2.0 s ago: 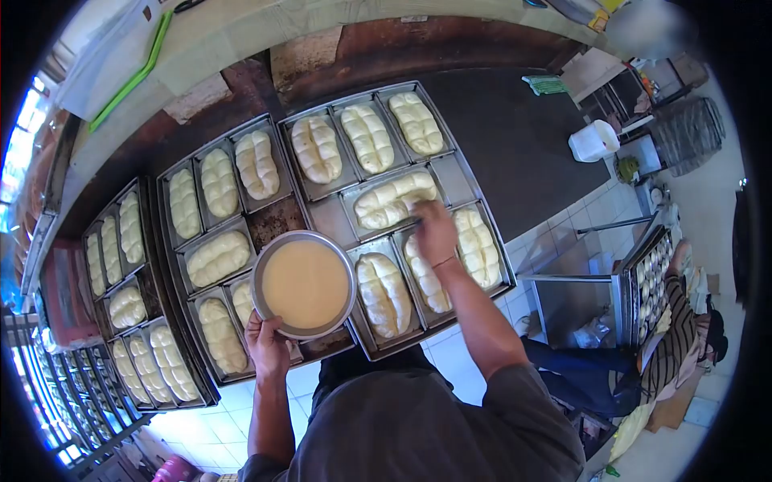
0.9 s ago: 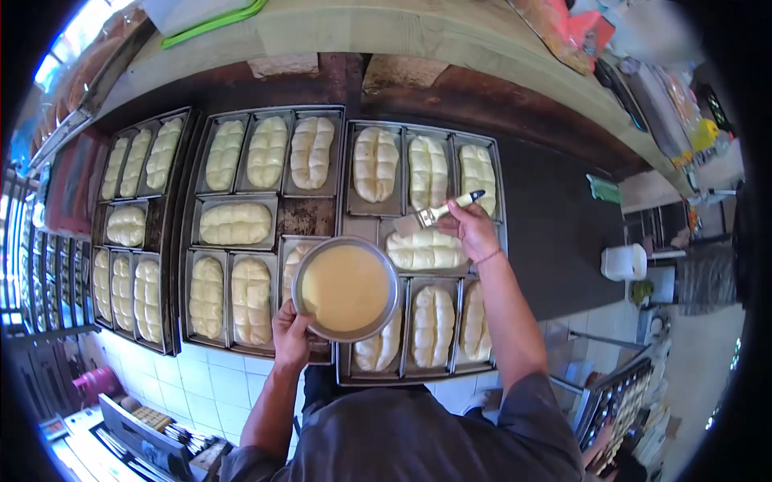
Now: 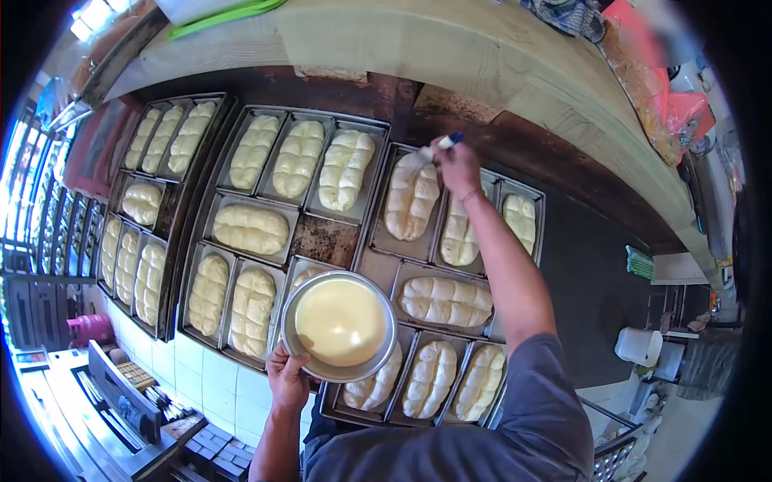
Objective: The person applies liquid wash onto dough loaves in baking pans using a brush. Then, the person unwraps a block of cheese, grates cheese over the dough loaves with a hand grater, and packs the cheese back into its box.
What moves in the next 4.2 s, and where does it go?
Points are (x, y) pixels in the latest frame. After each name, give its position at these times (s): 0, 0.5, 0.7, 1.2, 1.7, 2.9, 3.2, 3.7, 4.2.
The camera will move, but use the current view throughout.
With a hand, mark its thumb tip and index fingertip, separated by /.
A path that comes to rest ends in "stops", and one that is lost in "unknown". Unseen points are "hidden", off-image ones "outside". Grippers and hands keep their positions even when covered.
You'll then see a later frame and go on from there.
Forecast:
round metal bowl of egg wash: (339, 325) (335, 314) (349, 311) (404, 316) (411, 320) (438, 350) (473, 340) (474, 341) (465, 349)
pastry brush with white and blue handle: (431, 151) (419, 265) (420, 292) (509, 255) (487, 255) (519, 317) (545, 267) (550, 269) (546, 289)
left hand: (304, 357)/(304, 348) (294, 336)/(295, 326) (309, 329)/(311, 327) (367, 338)/(367, 334) (377, 351)/(377, 340) (400, 371)/(402, 370) (442, 365)/(443, 362) (449, 374)/(449, 367) (438, 380)/(438, 372)
right hand: (434, 148)/(433, 149) (407, 280)/(404, 270) (414, 294)/(420, 287) (520, 247)/(512, 247) (486, 257)/(483, 252) (528, 312)/(523, 308) (558, 257)/(551, 257) (549, 272)/(544, 268) (548, 288)/(545, 285)

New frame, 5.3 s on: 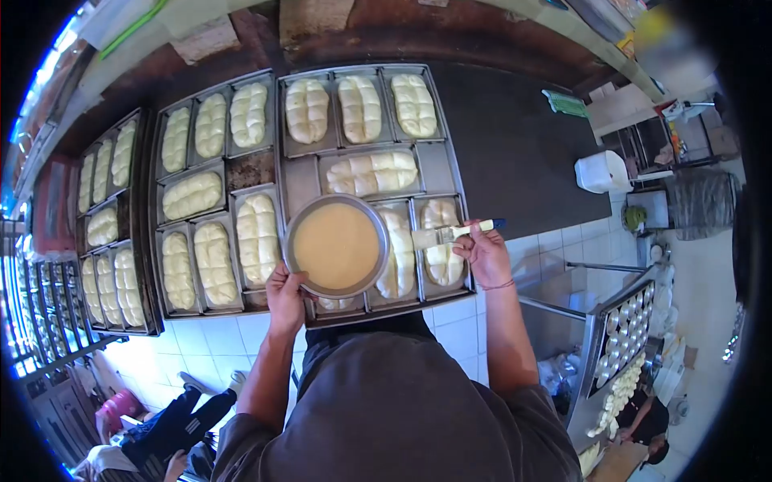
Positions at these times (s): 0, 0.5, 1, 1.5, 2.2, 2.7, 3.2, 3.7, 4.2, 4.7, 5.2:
round metal bowl of egg wash: (337, 246) (374, 249) (362, 257) (334, 267) (332, 278) (311, 303) (280, 316) (263, 312) (243, 306) (236, 313) (236, 322)
pastry brush with white and blue handle: (457, 233) (473, 206) (450, 185) (443, 231) (424, 237) (402, 264) (398, 299) (350, 230) (364, 211) (338, 205) (319, 263)
left hand: (302, 272)/(302, 272) (332, 286)/(331, 277) (327, 298)/(325, 291) (306, 297)/(307, 291) (313, 306)/(312, 305) (303, 334)/(300, 329) (278, 342)/(276, 340) (260, 329)/(260, 330) (243, 327)/(243, 323) (243, 340)/(241, 339) (244, 346)/(242, 343)
right hand: (476, 227)/(468, 226) (477, 206)/(474, 204) (457, 188)/(451, 183) (438, 243)/(433, 238) (423, 237)/(421, 235) (401, 277)/(398, 272) (382, 307)/(377, 304) (331, 241)/(332, 238) (346, 226)/(341, 221) (324, 224)/(321, 220) (291, 289)/(295, 282)

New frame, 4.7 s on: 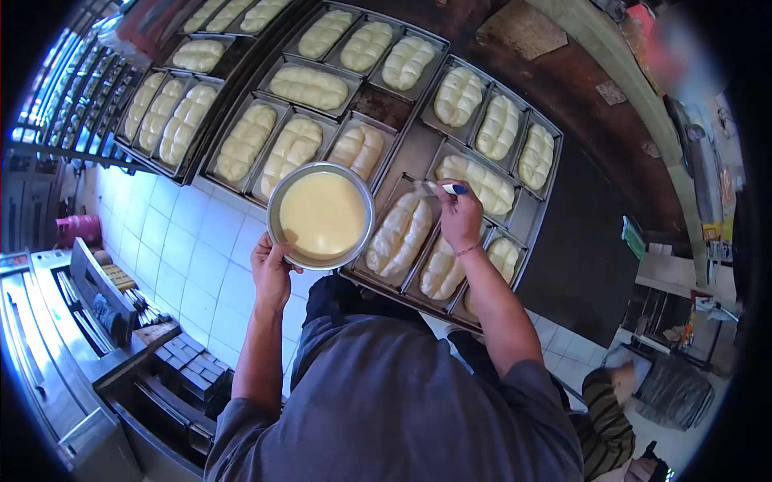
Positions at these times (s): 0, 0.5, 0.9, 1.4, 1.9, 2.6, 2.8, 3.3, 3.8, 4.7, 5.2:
round metal bowl of egg wash: (321, 216) (312, 223) (221, 186) (77, 128) (93, 101) (129, 92) (130, 93) (130, 93) hidden hidden hidden
pastry brush with white and blue handle: (442, 189) (419, 225) (326, 178) (134, 114) (126, 97) (150, 97) (150, 98) hidden hidden hidden hidden
left hand: (287, 245)/(286, 243) (283, 251)/(283, 247) (212, 212)/(213, 211) (86, 148)/(87, 144) (96, 122)/(97, 119) (125, 112)/(128, 114) (113, 130)/(111, 129) (120, 111)/(125, 105) (228, 191)/(234, 188) (420, 209)/(420, 202) (527, 276)/(523, 266)
right hand: (436, 197)/(435, 192) (412, 230)/(417, 227) (299, 192)/(308, 184) (217, 203)/(221, 186) (207, 201)/(215, 188) (202, 202)/(213, 196) (215, 200)/(223, 200) (414, 36)/(425, 32) outside (727, 256)/(728, 264) unknown

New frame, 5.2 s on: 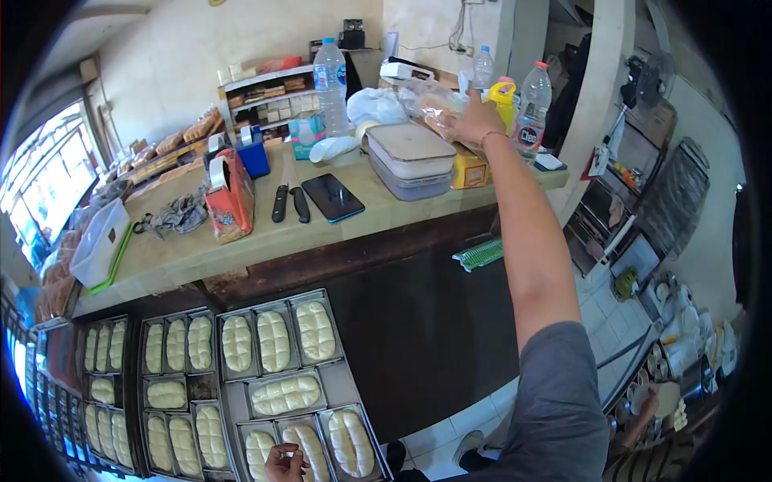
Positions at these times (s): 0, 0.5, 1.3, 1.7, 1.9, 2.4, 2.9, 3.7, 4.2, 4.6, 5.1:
clear plastic bag with bread: (437, 108) (425, 90) (412, 125) stops
long flat black knife package: hidden hidden (470, 138) (505, 124) (499, 130) (552, 183) (551, 191) (535, 183) (552, 210) (578, 315) (576, 278)
left hand: (296, 452)/(293, 446) (289, 460)/(284, 454) (302, 447)/(298, 442) (314, 443)/(310, 438) (319, 437)/(315, 431) (327, 437)/(323, 433) (342, 439)/(339, 436) (363, 438)/(358, 433) (368, 436)/(364, 432) (358, 451)/(356, 448) (408, 399)/(406, 397)
right hand: (446, 118)/(473, 94) (424, 107)/(443, 84) (492, 172)/(505, 145) (540, 175)/(529, 168) (550, 175)/(539, 162) (599, 211)/(586, 188) (600, 221)/(580, 203) (572, 203)/(559, 191) (589, 233)/(579, 214) (586, 365)/(585, 357) (587, 332)/(593, 325)

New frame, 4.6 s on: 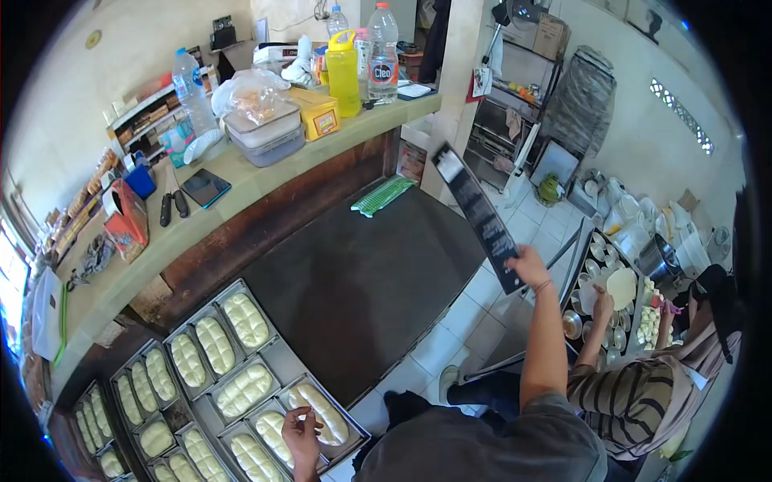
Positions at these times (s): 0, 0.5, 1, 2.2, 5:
long flat black knife package: (480, 219) (475, 189) (492, 192) (532, 212) hidden
left hand: (312, 415)/(311, 413) (338, 350)/(336, 348) (352, 280)/(353, 283) (494, 193)/(488, 195) (561, 178)/(563, 181)
right hand: (508, 264)/(505, 257) (506, 236)/(510, 227) (505, 233)/(507, 229) (537, 214)/(537, 217) (549, 167)/(548, 168)

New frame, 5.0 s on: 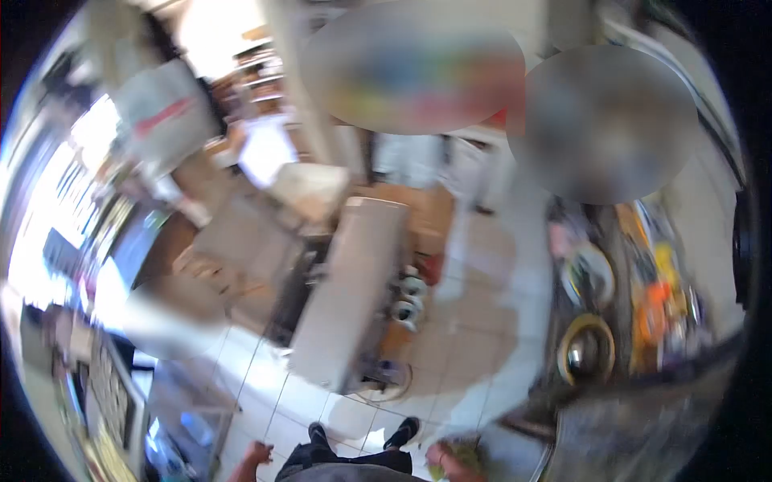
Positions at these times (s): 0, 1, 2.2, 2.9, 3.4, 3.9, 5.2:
yellow cheese box: hidden hidden (100, 178) (99, 174) (98, 177) (93, 206) (111, 236)
left hand: (276, 451)/(269, 453) (156, 346)/(160, 349) (107, 230)/(108, 231) (101, 204)/(103, 204) (94, 196)/(97, 197) (90, 203)/(90, 204) (99, 242)/(102, 237)
right hand: (429, 458)/(432, 455) (229, 357)/(234, 353) (122, 250)/(125, 246) (95, 186)/(92, 177) (93, 190)/(91, 183) (81, 223)/(82, 215) (107, 236)/(112, 238)

